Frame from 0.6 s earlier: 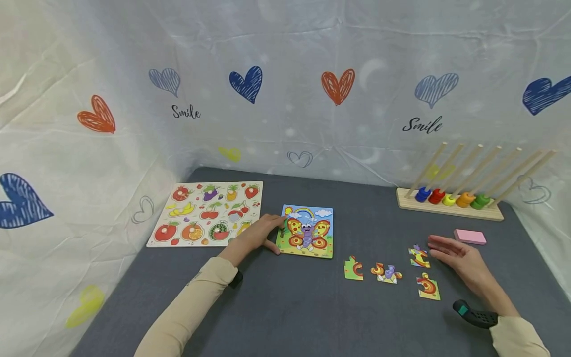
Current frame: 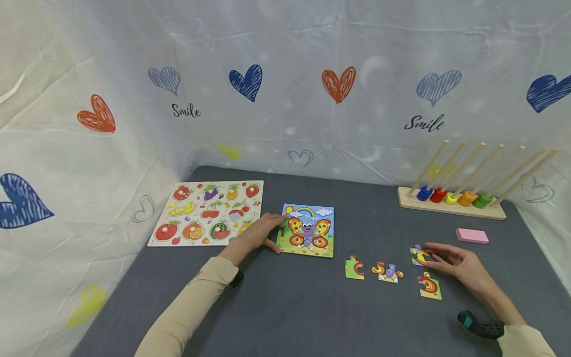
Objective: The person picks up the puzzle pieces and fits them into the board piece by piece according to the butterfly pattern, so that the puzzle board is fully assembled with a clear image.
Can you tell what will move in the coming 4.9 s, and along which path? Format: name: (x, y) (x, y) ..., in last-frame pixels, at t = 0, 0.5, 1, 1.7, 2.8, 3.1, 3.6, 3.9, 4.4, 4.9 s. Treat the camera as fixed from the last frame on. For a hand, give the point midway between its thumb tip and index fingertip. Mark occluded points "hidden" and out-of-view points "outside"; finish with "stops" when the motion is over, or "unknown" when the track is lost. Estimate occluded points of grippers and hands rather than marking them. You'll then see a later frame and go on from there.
yellow and purple wing puzzle piece: (420, 255) (419, 255) (416, 253) (418, 251) (418, 248) (420, 247) (419, 242) (408, 238) (383, 234) (354, 228)
right hand: (427, 253) (428, 253) (420, 248) (419, 252) (426, 250) (429, 249) (431, 244) (421, 240) (393, 234) (358, 228)

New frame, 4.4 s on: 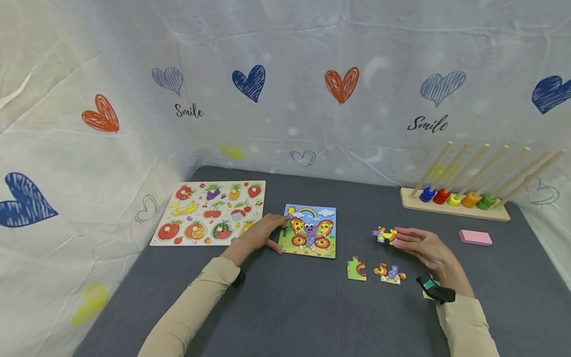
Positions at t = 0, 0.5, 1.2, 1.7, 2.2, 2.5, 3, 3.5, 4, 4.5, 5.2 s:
yellow and purple wing puzzle piece: (385, 235) (356, 229) (328, 227) stops
right hand: (396, 235) (360, 229) (335, 227) (327, 229) (326, 230) (325, 227) (325, 229) (341, 228) (361, 257) (359, 269) (359, 270)

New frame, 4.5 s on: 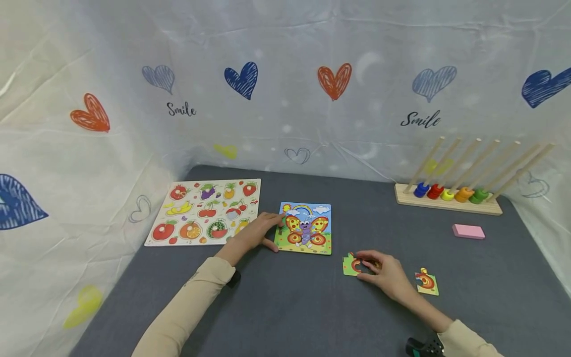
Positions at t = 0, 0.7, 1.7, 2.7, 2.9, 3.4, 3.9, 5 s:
green corner puzzle piece: (352, 265) (352, 264) (327, 253) (299, 243) (295, 242) (290, 239) stops
right hand: (354, 266) (354, 267) (332, 252) (303, 241) (298, 240) (291, 238) stops

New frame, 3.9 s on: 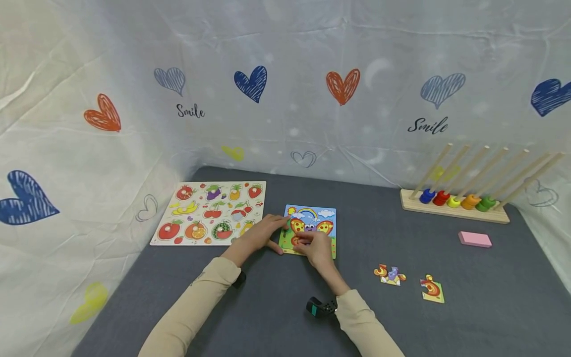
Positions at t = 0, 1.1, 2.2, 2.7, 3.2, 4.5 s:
purple and orange butterfly body puzzle piece: (390, 275) (390, 275) (390, 275) (391, 274) (390, 274) (368, 259)
right hand: (293, 240) (291, 240) (384, 258) (397, 273) (391, 276) (372, 256)

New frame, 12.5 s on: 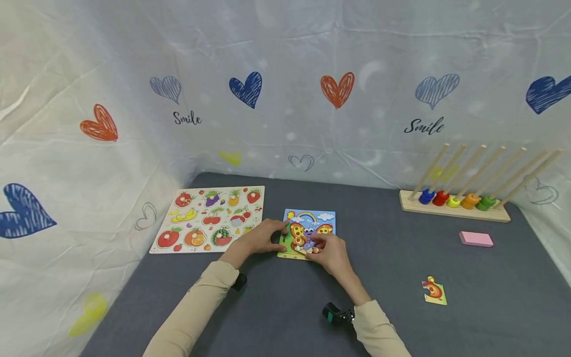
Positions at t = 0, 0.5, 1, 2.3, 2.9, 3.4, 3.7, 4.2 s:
right hand: (306, 247) (315, 249) (316, 248) (308, 248) (307, 247) (306, 247) (313, 243) (356, 253)

